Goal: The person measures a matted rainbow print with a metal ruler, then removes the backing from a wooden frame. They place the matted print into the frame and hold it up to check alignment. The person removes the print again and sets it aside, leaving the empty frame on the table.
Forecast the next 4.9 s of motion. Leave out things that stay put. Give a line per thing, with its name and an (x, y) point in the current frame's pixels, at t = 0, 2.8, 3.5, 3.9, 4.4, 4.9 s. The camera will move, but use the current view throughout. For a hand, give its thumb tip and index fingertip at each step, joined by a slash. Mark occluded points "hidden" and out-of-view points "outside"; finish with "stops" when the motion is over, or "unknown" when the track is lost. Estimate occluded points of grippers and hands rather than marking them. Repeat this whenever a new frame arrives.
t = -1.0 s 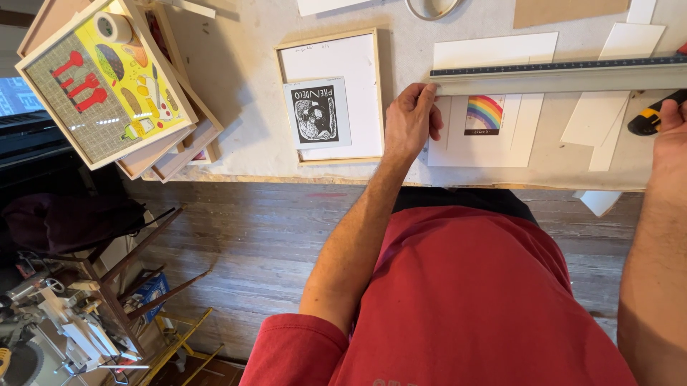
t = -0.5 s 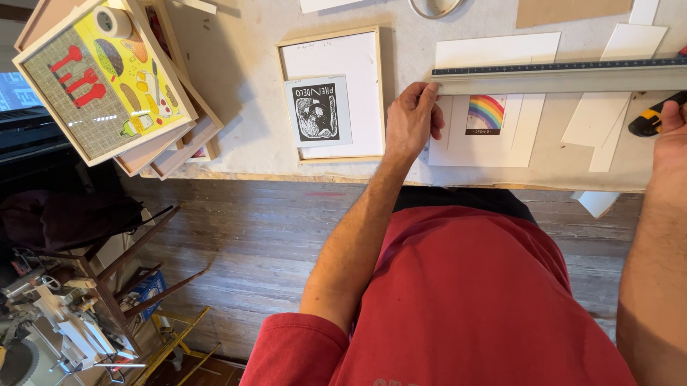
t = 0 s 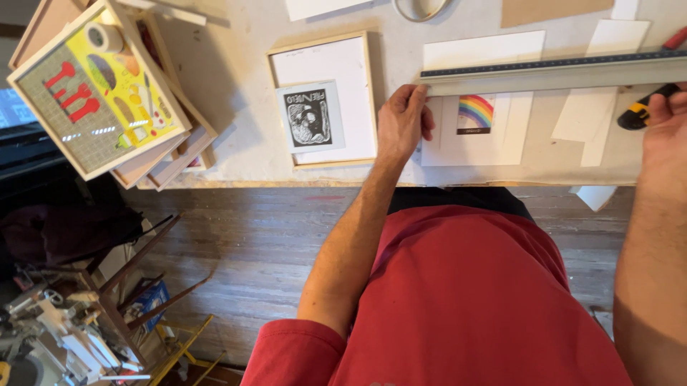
long metal ruler with black scale: (577, 75) (686, 242) stops
left hand: (422, 88)/(430, 104) (429, 174)/(431, 167) (441, 141)/(431, 117) (440, 147)/(428, 116) (439, 151)/(435, 121) (438, 152)/(441, 125)
right hand: outside outside/(681, 41) (550, 43)/(549, 41) (540, 88)/(545, 76) (532, 126)/(533, 115) (531, 128)/(532, 118)

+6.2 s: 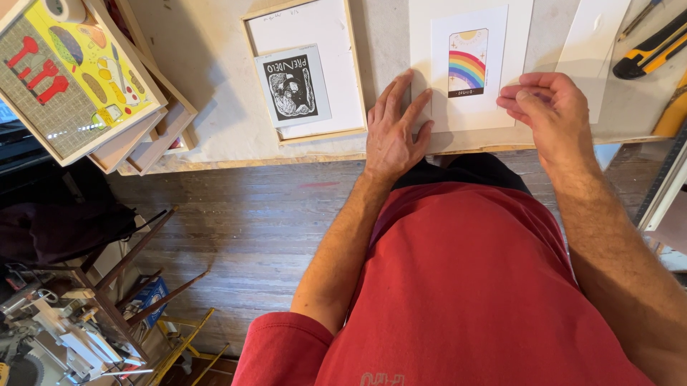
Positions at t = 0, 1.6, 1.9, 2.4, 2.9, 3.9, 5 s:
long metal ruler with black scale: (666, 178) (666, 178) outside outside outside outside (560, 134)
left hand: (430, 123)/(430, 94) (426, 146)/(425, 129) (429, 157)/(429, 144) (497, 180)/(497, 143) (443, 179)/(441, 172) (381, 154)/(385, 150) (417, 132)/(419, 140)
right hand: (523, 94)/(520, 82) (672, 146)/(674, 152) (652, 153)/(660, 164) (649, 145)/(642, 146) outside (673, 83)/(654, 79) unknown

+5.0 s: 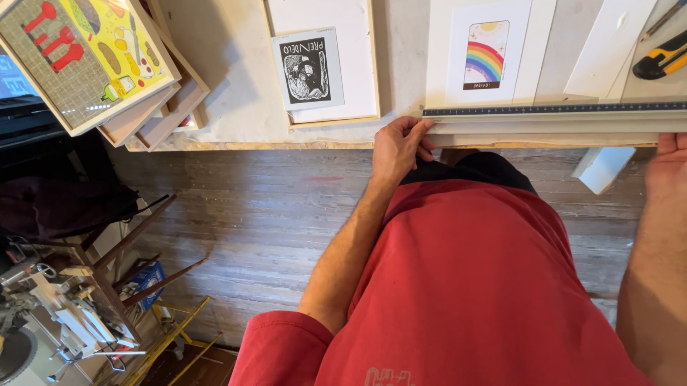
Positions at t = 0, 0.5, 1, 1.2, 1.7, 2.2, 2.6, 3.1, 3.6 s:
long metal ruler with black scale: (585, 118) (583, 118) (582, 119) (585, 118) (589, 118) (619, 119) stops

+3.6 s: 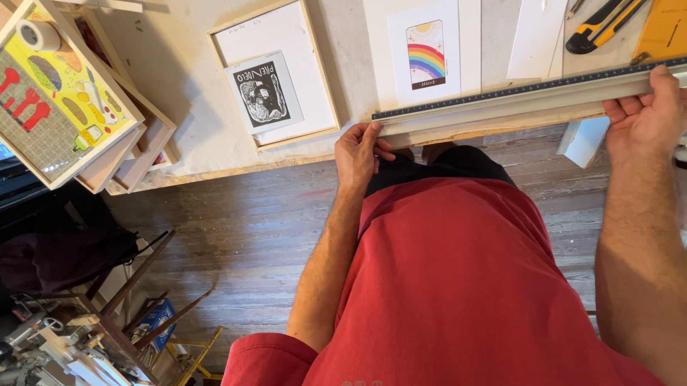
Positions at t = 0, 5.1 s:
long metal ruler with black scale: (554, 95) (538, 17)
left hand: (377, 123)/(382, 132) (370, 48)/(381, 61)
right hand: (657, 69)/(649, 66) (686, 8)/(680, 6)

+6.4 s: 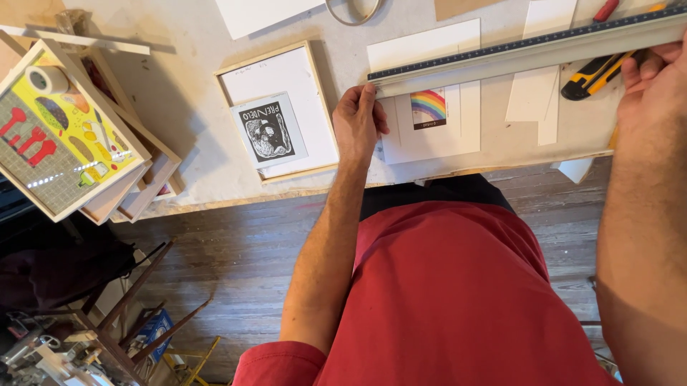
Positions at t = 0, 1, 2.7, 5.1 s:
long metal ruler with black scale: (539, 53) (534, 55) (533, 55) (461, 143)
left hand: (368, 85)/(380, 96) (368, 86)/(378, 97) (367, 87)/(378, 99) (271, 167)/(280, 134)
right hand: outside/(664, 35) (685, 43)/(652, 41) (669, 45)/(654, 43) (643, 186)/(630, 176)

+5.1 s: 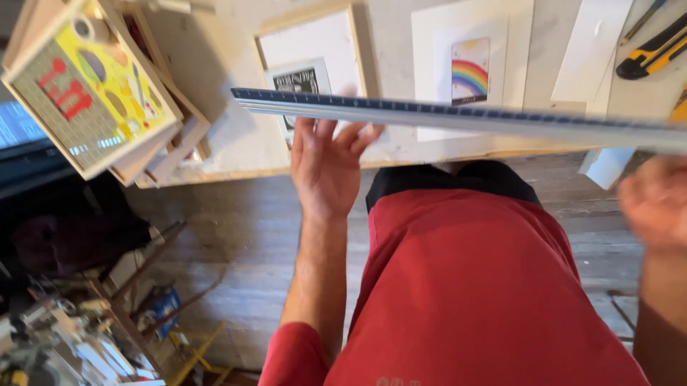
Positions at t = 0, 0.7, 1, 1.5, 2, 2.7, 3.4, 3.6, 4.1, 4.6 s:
long metal ruler with black scale: (505, 122) (464, 219) (461, 206) (460, 197) (456, 183) (445, 164) (434, 162) stops
left hand: (310, 130)/(321, 98) (303, 129)/(306, 133) (332, 87)/(333, 91) (388, 35)/(386, 35) (414, 23)/(411, 19) (422, 7)/outside outside stops
right hand: outside/(683, 171) (534, 253)/(495, 246) (523, 273)/(506, 279) (479, 258)/(491, 249) (462, 256)/(475, 250) (433, 232)/(440, 238) (420, 230)/(427, 231) stops

